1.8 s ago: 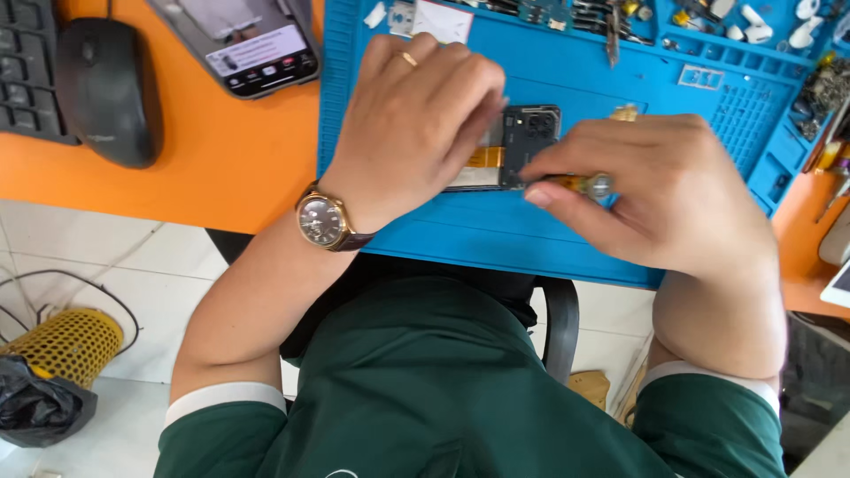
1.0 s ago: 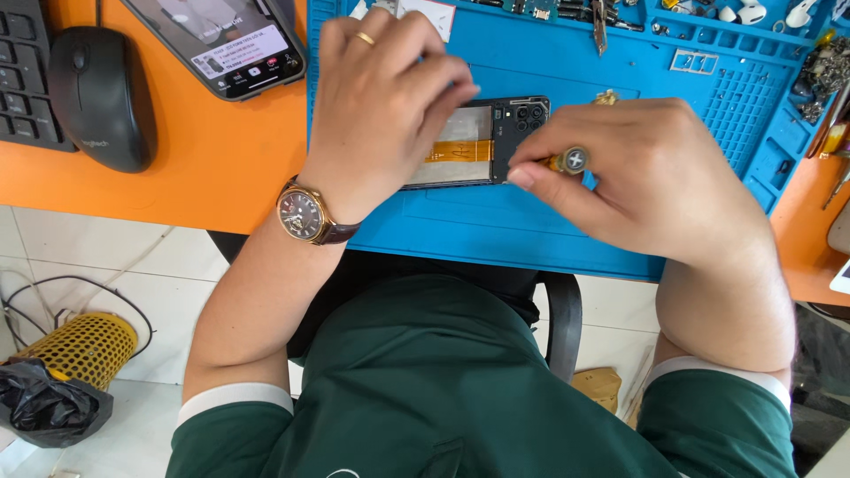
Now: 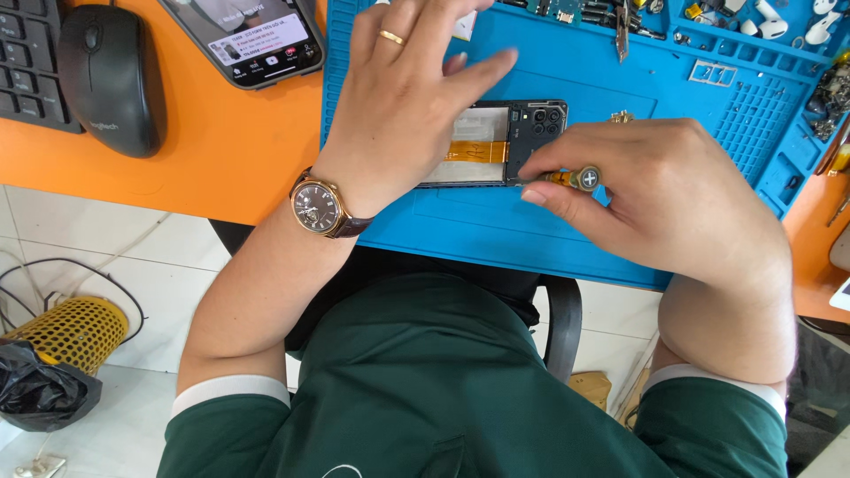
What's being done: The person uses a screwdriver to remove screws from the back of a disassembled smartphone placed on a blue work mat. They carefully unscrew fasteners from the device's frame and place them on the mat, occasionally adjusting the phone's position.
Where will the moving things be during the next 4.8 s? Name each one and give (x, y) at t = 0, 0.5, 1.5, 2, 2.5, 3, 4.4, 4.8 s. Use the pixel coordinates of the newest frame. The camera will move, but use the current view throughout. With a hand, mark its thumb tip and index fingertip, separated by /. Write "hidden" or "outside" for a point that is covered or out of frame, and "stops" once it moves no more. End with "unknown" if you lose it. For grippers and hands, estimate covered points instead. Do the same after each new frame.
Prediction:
yellow-handled precision screwdriver: (560, 178) (561, 187) (532, 184) (589, 145) (654, 101) (640, 96) (634, 107) (641, 114)
left hand: (454, 55)/(505, 46) (414, 52)/(496, 20) (520, 206)/(491, 165) (528, 181)/(523, 167) (516, 175)/(495, 161) (520, 168)/(498, 157) (496, 80)/(503, 78) (499, 99)/(500, 89)
right hand: (530, 196)/(527, 176) (536, 200)/(524, 156) (534, 197)/(516, 189) (559, 191)/(516, 171) (619, 76)/(622, 61) (602, 75)/(605, 52) (580, 109)/(603, 60) (616, 120)/(598, 63)

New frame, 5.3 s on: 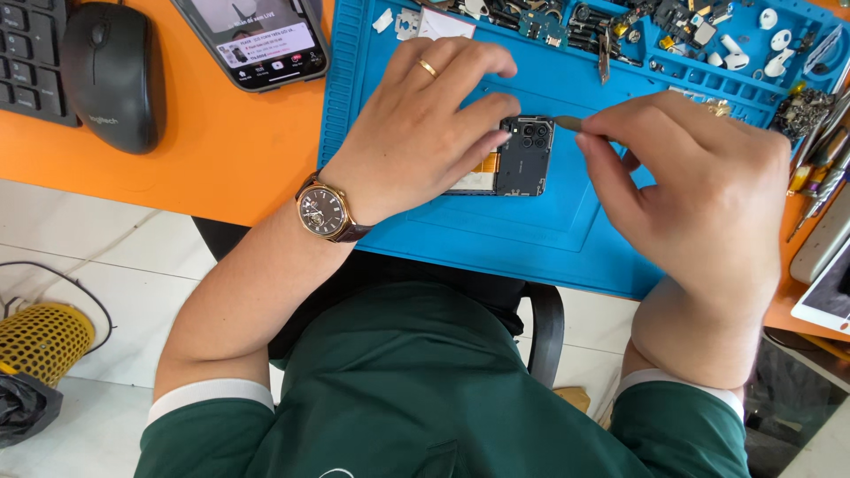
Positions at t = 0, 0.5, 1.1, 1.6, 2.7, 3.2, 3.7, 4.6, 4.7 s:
yellow-handled precision screwdriver: (614, 131) (604, 146) (608, 150) (607, 145) (610, 147) (596, 150) (607, 152) (615, 156) (619, 153)
left hand: (502, 121)/(502, 107) (502, 107)/(504, 110) (536, 93)/(548, 100) (563, 90)/(558, 96) (479, 33)/(477, 47) (474, 27)/(504, 37) (466, 64)/(481, 68) (513, 45)/outside (503, 32)/outside
right hand: (582, 138)/(586, 131) (592, 136)/(588, 150) (588, 127)/(591, 141) (581, 128)/(583, 124) (586, 134)/(590, 115) (587, 130)/(585, 136) (591, 141)/(573, 103) (588, 143)/(582, 121) (593, 136)/(588, 115)

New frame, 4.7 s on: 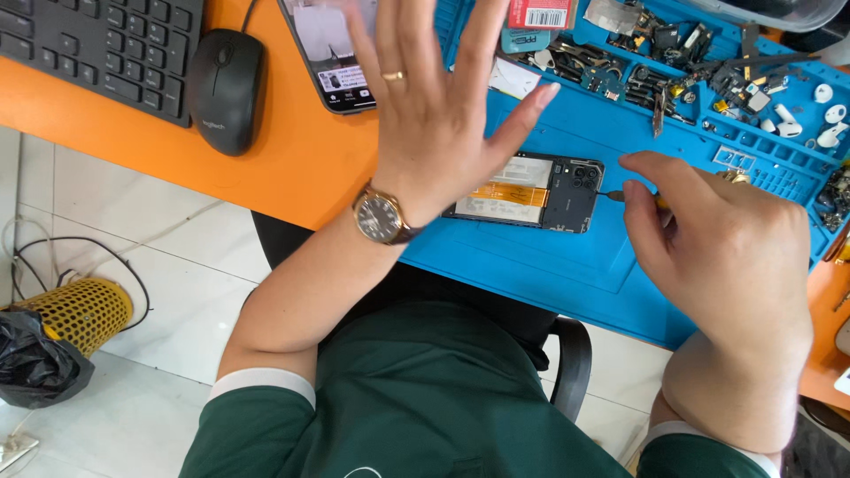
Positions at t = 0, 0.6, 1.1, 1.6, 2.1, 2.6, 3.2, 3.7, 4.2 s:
yellow-handled precision screwdriver: (657, 202) (637, 209) (636, 215) (642, 205) (633, 207) (640, 209) (650, 207) stops
left hand: (558, 83)/outside (562, 99)/(576, 56) (563, 99)/(577, 63) (554, 85)/(556, 33) (555, 86)/(553, 34) (555, 95)/(563, 54) (556, 105)/(561, 75) (571, 166)/(565, 159) (566, 163)/(560, 159)
right hand: (633, 183)/(630, 163) (629, 208)/(609, 195) (632, 226)/(602, 207) (625, 196)/(612, 175) (620, 199)/(600, 187) (637, 206)/(607, 168) (621, 203)/(614, 158) (640, 203)/(624, 170) (641, 193)/(631, 190)

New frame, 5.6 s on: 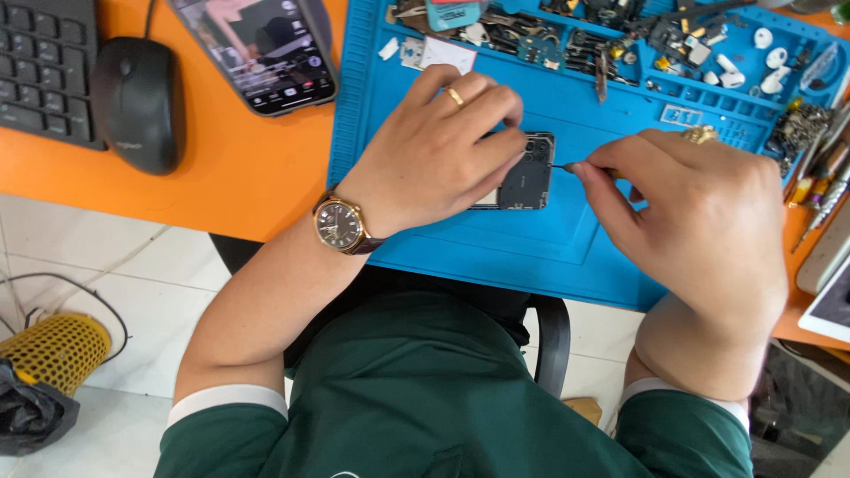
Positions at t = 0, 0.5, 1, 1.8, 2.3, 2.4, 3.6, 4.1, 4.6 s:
yellow-handled precision screwdriver: (610, 173) (602, 196) (607, 177) (611, 165) (614, 179) (617, 176) (587, 193) stops
left hand: (519, 134)/(507, 142) (515, 148)/(514, 148) (555, 149)/(544, 163) (568, 160)/(580, 124) (561, 168)/(566, 144) (559, 163)/(564, 146) (569, 174)/(586, 135) (568, 170)/(582, 137) (497, 76)/(496, 65)
right hand: (577, 166)/(598, 175) (567, 189)/(587, 197) (583, 168)/(597, 187) (582, 163)/(596, 175) (583, 173)/(594, 188) (583, 177)/(599, 184) (554, 199)/(569, 201) stops

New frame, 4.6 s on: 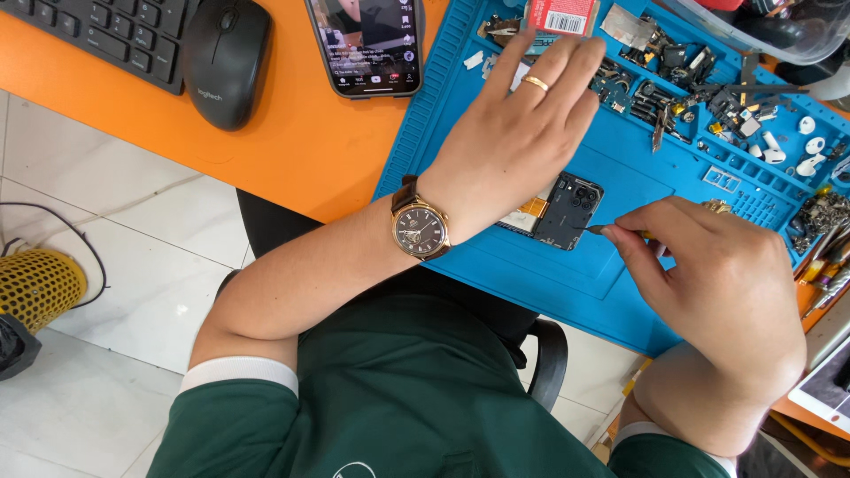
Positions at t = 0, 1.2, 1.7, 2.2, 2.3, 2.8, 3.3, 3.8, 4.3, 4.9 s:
yellow-handled precision screwdriver: (640, 234) (642, 236) (643, 235) (645, 234) (646, 234) (645, 233) (652, 234) (695, 216) (679, 211) (662, 221)
left hand: (575, 108)/(579, 98) (549, 82)/(573, 83) (621, 176)/(646, 185) (626, 177)/(624, 191) (629, 178)/(620, 191) (628, 174)/(624, 191) (625, 179)/(620, 189) (604, 194)/(632, 186) (624, 166)/(614, 178) (630, 180)/(652, 179)
right hand: (610, 235)/(618, 234) (611, 238)/(622, 235) (618, 228)/(637, 240) (617, 229)/(645, 243) (617, 231)/(636, 238) (620, 228)/(635, 235) (620, 223)/(637, 234) (650, 185)/(673, 196) (636, 185)/(653, 197) (619, 202)/(643, 210)

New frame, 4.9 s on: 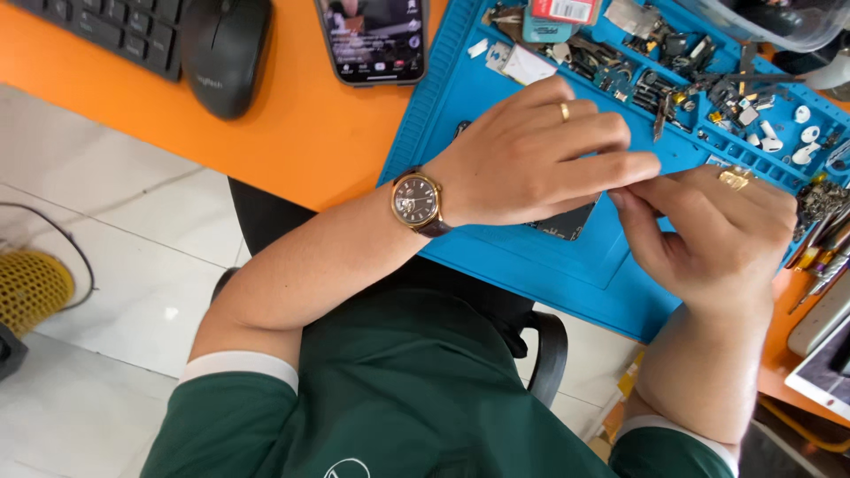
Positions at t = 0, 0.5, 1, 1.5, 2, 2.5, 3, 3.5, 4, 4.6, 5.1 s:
yellow-handled precision screwdriver: (657, 206) hidden hidden hidden hidden (714, 195) (734, 204) (733, 205) (645, 227) (623, 222) (622, 223)
left hand: (628, 163)/(650, 161) (625, 174)/(644, 168) (626, 168)/(643, 166) (623, 174)/(641, 166) (619, 175)/(636, 169) (612, 157)/(630, 153) (622, 183)/(604, 164) (629, 189)/(600, 167) (626, 165)/(668, 101) (623, 149)/(671, 86) (623, 158)/(668, 87)
right hand: (615, 187)/(639, 195) (604, 205)/(625, 196) (604, 203)/(621, 196) (601, 205)/(616, 194) (600, 206)/(613, 195) (665, 173)/(695, 159) (708, 192)/(730, 171) (708, 189)/(726, 171) (613, 227)/(612, 212) (594, 229)/(589, 215) (595, 224)/(593, 217)

